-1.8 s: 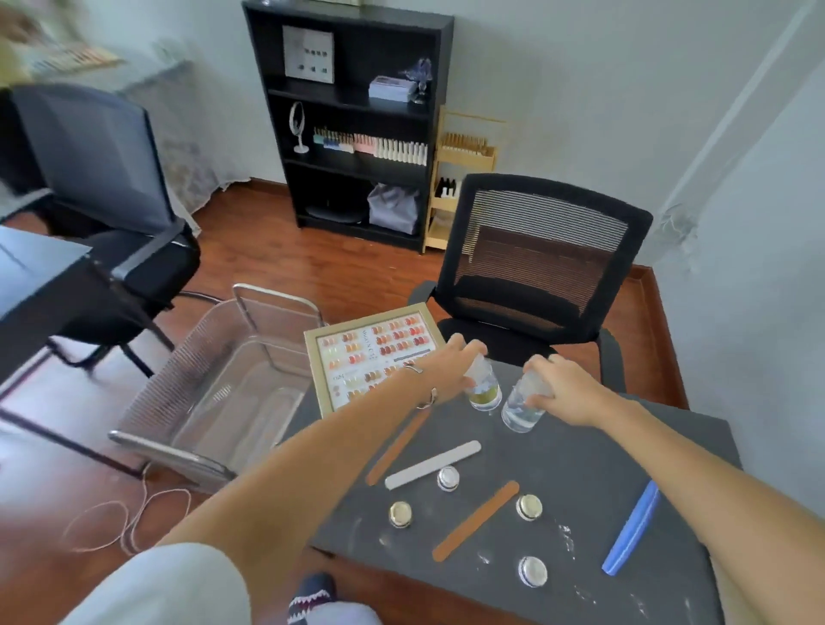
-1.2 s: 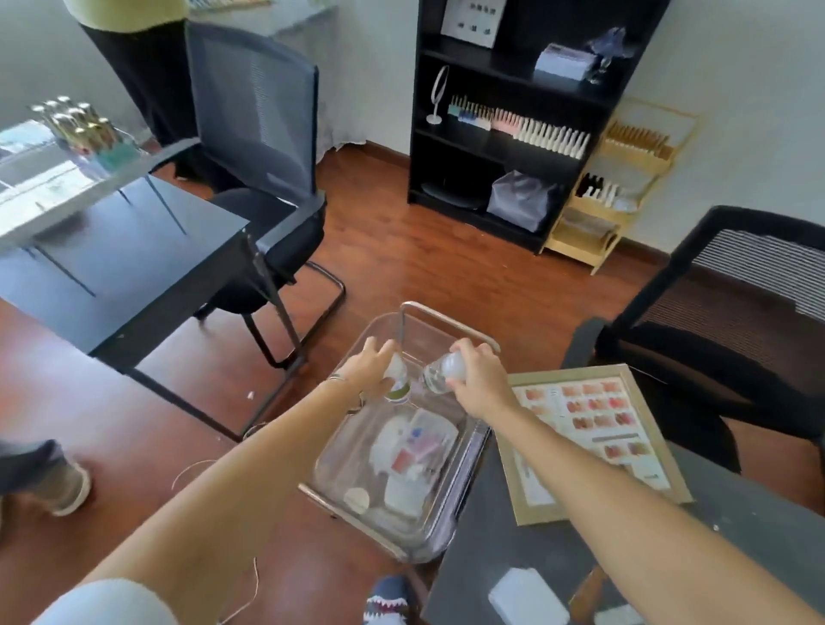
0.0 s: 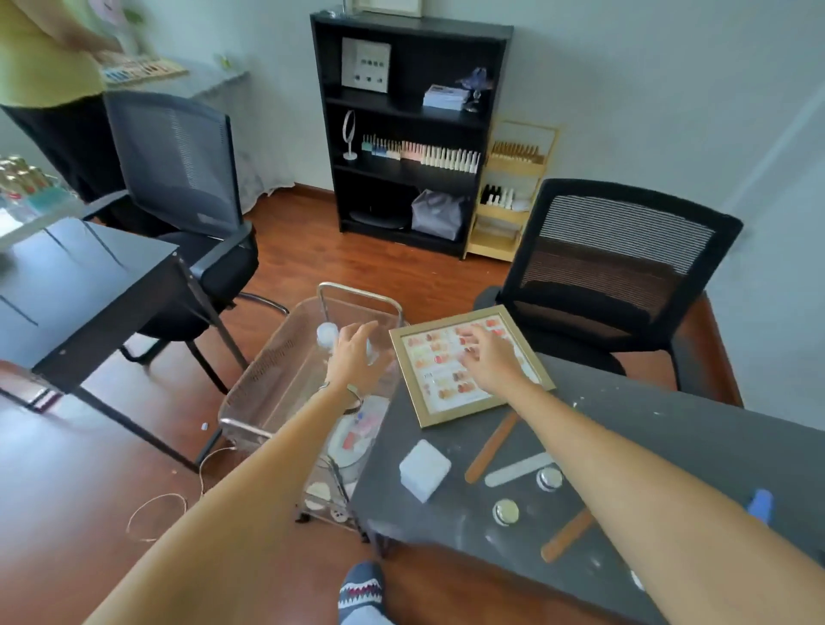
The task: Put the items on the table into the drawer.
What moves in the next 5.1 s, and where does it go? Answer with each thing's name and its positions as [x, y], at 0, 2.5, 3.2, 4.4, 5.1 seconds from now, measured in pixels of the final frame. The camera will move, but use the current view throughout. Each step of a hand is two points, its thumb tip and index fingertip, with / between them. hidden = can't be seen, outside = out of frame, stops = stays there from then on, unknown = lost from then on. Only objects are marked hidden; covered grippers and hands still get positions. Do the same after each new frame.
white plastic box: [424, 469] [424, 469] [440, 594] outside outside
small jar with silver lid: [638, 579] [638, 579] [621, 578] outside outside
small jar with gold lid: [505, 513] [505, 513] [505, 513] [512, 513] outside
left hand: [390, 353]/[376, 324] [444, 613]/[376, 556] [453, 606]/[438, 545] [506, 524]/[521, 494] outside
right hand: [459, 353]/[460, 332] outside [628, 592]/[618, 566] [624, 602]/[613, 591] [633, 525]/[630, 507]

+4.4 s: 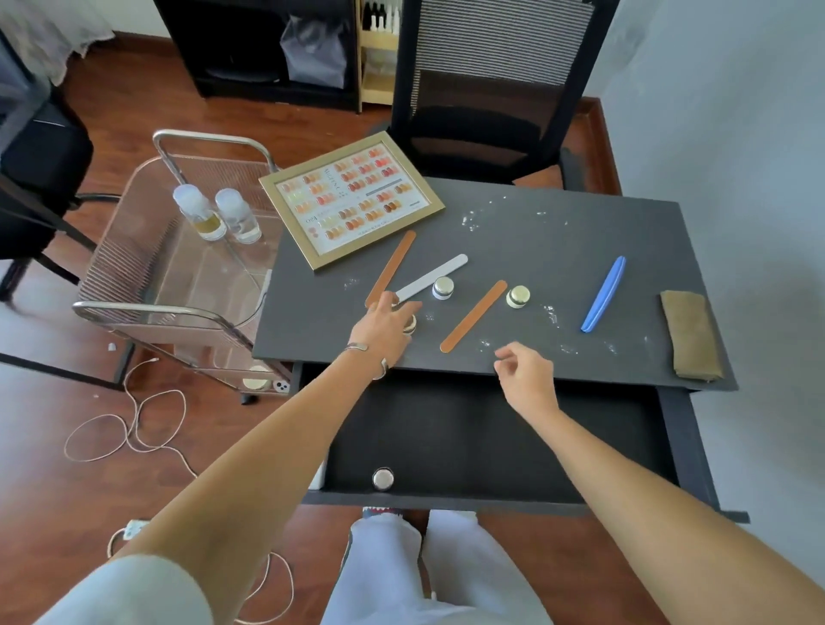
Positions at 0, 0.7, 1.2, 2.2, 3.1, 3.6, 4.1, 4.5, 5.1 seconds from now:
small jar with gold lid: [409, 322] [407, 464] [404, 478] stops
small jar with gold lid: [518, 296] [515, 298] [462, 458] [429, 472] stops
small jar with silver lid: [443, 287] [443, 287] [443, 287] [445, 298] [359, 477] stops
orange nail file: [473, 316] [473, 316] [473, 316] [473, 316] [473, 316] [467, 322] [511, 304] [550, 402] [522, 417]
white nail file: [429, 278] [429, 278] [429, 278] [429, 278] [429, 278] [435, 272] [443, 272] [497, 481] [502, 487]
left hand: [404, 331]/[415, 304] [407, 472]/[411, 449] [393, 406]/[397, 396] [436, 305]/[444, 288] [361, 447]/[364, 433] [416, 276]/[411, 276] [424, 298]/[422, 295] [477, 476]/[476, 471] [485, 476]/[484, 473]
right hand: [506, 363]/[498, 358] [516, 309]/[514, 295] [462, 465]/[449, 452] [491, 420]/[486, 410] [490, 386]/[510, 356] [493, 316]/[472, 302] [529, 316]/[533, 314] [577, 419]/[574, 416] [544, 423]/[539, 420]

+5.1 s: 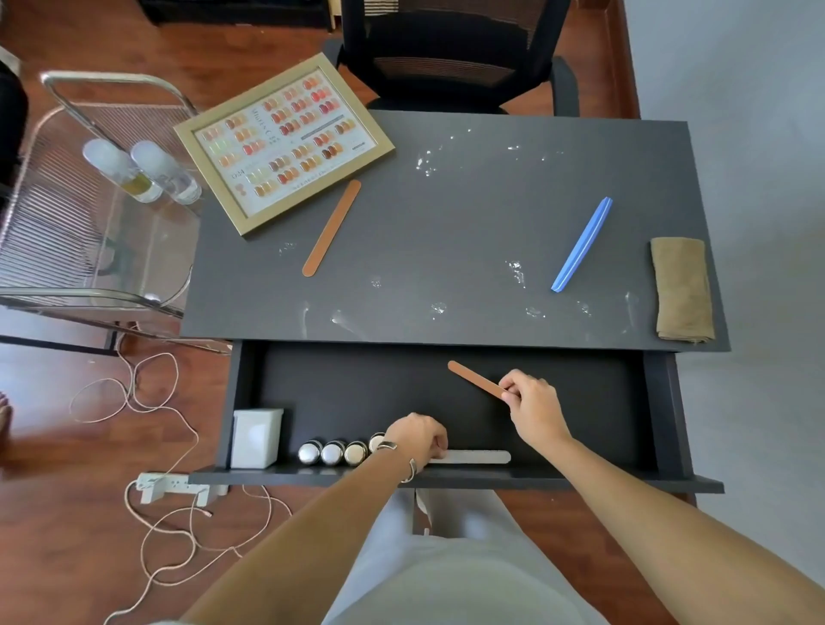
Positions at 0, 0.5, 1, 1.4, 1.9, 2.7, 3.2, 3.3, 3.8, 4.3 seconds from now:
orange nail file: [486, 384] [440, 439] [456, 445] stops
orange nail file: [331, 228] [332, 223] [335, 218] [344, 214] [458, 428] [457, 435] [450, 437] stops
blue nail buffer: [581, 245] [581, 245] [581, 245] [581, 245] [575, 257] [496, 374] [461, 389] [453, 398] [448, 432] [448, 432]
left hand: [442, 447]/[443, 443] [339, 264]/[341, 262] [325, 241]/[322, 241] [325, 241]/[324, 237] [433, 431]/[437, 425] [431, 425]/[432, 421] [403, 402]/[404, 393] [364, 406]/[365, 395] [293, 442]/[238, 436] [303, 413]/[231, 439]
right hand: [507, 391]/[502, 388] [462, 431]/[455, 432] [488, 374]/[482, 369] [566, 246]/[595, 249] [566, 282]/[581, 268] [520, 391]/[513, 374] [488, 387]/[474, 374] [478, 391]/[464, 380] [498, 411]/[515, 383] [563, 424]/[619, 472]

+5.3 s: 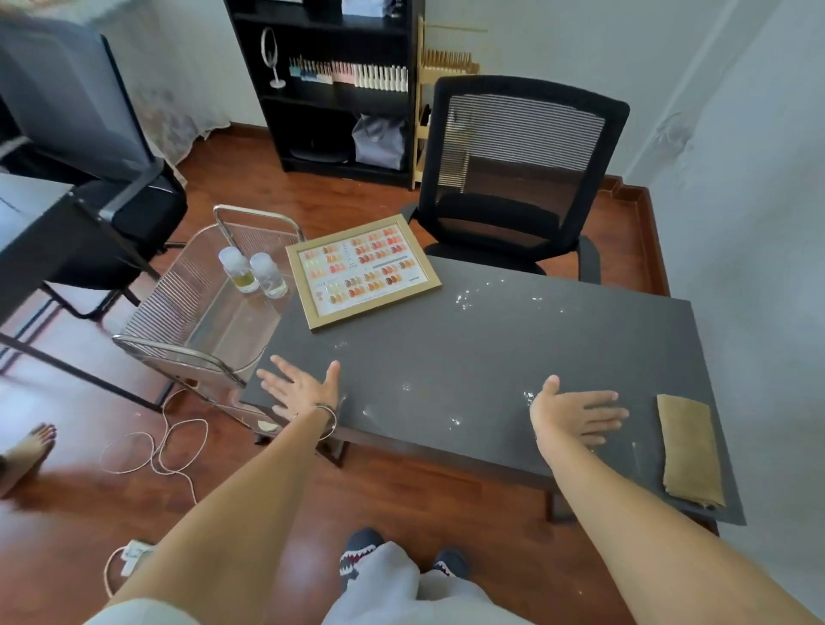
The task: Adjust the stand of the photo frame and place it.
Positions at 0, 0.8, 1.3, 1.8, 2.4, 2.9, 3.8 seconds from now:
gold photo frame with nail color chart: [362, 269] [359, 273] [351, 258] [370, 216] [392, 240] [384, 257] [370, 259]
left hand: [334, 360]/[273, 359] [323, 267]/[296, 276] [289, 225]/[293, 250] [264, 194]/[288, 211] [317, 234]/[325, 208] [307, 244]/[318, 216] [296, 258]/[314, 243]
right hand: [550, 380]/[608, 399] [401, 263]/[435, 259] [411, 227]/[419, 260] [442, 205]/[438, 204] [427, 239]/[441, 202] [429, 253]/[432, 224] [431, 171]/[421, 176]

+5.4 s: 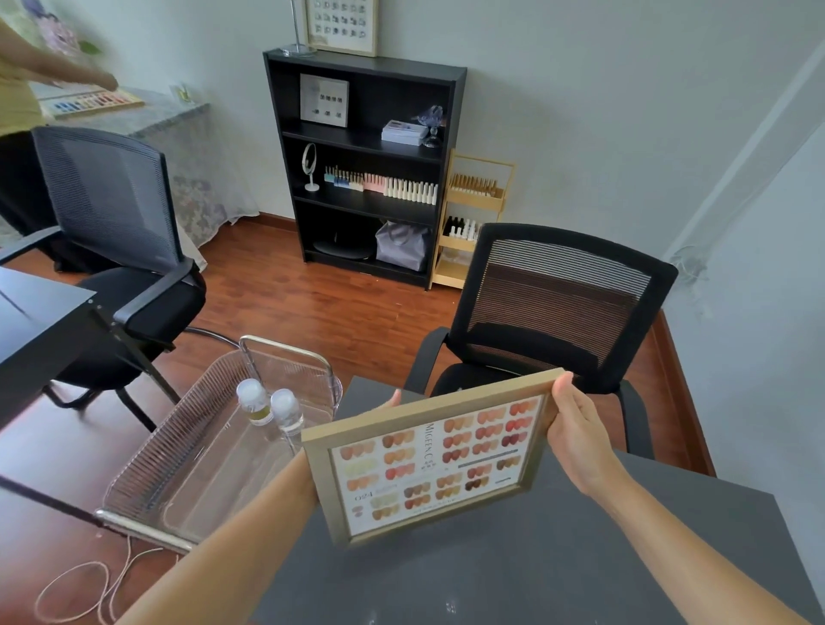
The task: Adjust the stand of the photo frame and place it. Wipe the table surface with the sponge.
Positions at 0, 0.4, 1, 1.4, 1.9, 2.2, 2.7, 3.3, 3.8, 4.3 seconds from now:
gold photo frame with nail color chart: [436, 461] [438, 452] [426, 416] [409, 405] stops
tan sponge cloth: outside outside outside outside outside outside outside outside outside [611, 586]
right hand: [553, 374]/[514, 384] [562, 393]/[517, 401] [538, 359]/[501, 367] [495, 345]/[468, 357] [492, 345]/[466, 363] [493, 341]/[473, 357] [564, 423]/[555, 420] outside outside/[546, 621] [568, 590]/[593, 558]

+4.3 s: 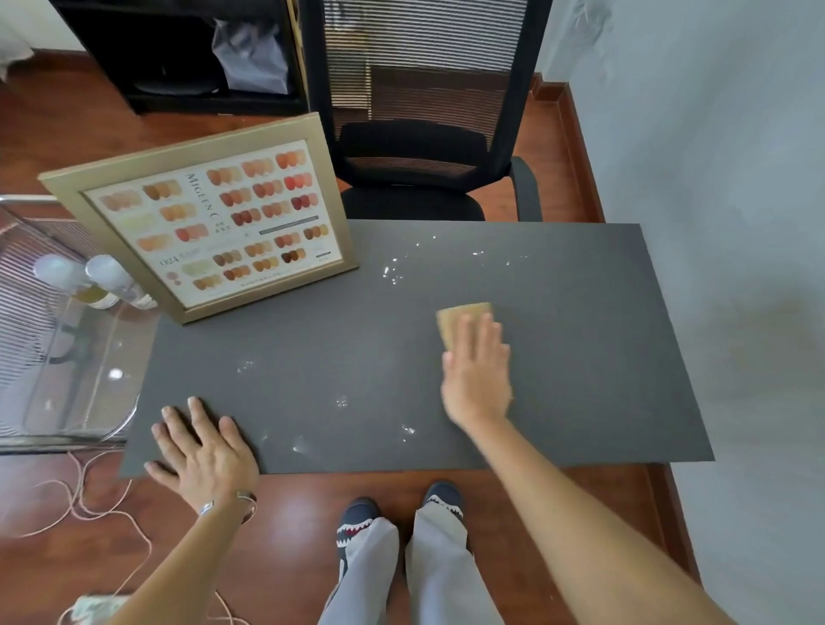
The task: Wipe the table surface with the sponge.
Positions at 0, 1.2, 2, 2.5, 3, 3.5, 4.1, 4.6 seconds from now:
gold photo frame with nail color chart: [213, 222] [213, 222] [213, 222] [213, 222] [213, 222] [227, 215] [97, 185] [2, 227]
tan sponge cloth: [467, 332] [451, 364] [408, 341] [663, 351] [482, 254] [552, 220] [468, 207] [423, 243]
left hand: [219, 423]/[193, 408] [147, 449]/[121, 423] [197, 419]/[170, 385] [324, 352]/[294, 332] [324, 358]/[292, 333] [119, 239]/[97, 244] outside/[9, 244] outside
right hand: [454, 356]/[476, 323] [465, 378]/[488, 350] [424, 359]/[447, 328] [639, 392]/[670, 370] [463, 308]/[461, 271] [534, 261]/[557, 238] [465, 249]/[490, 223] [440, 282]/[454, 255]

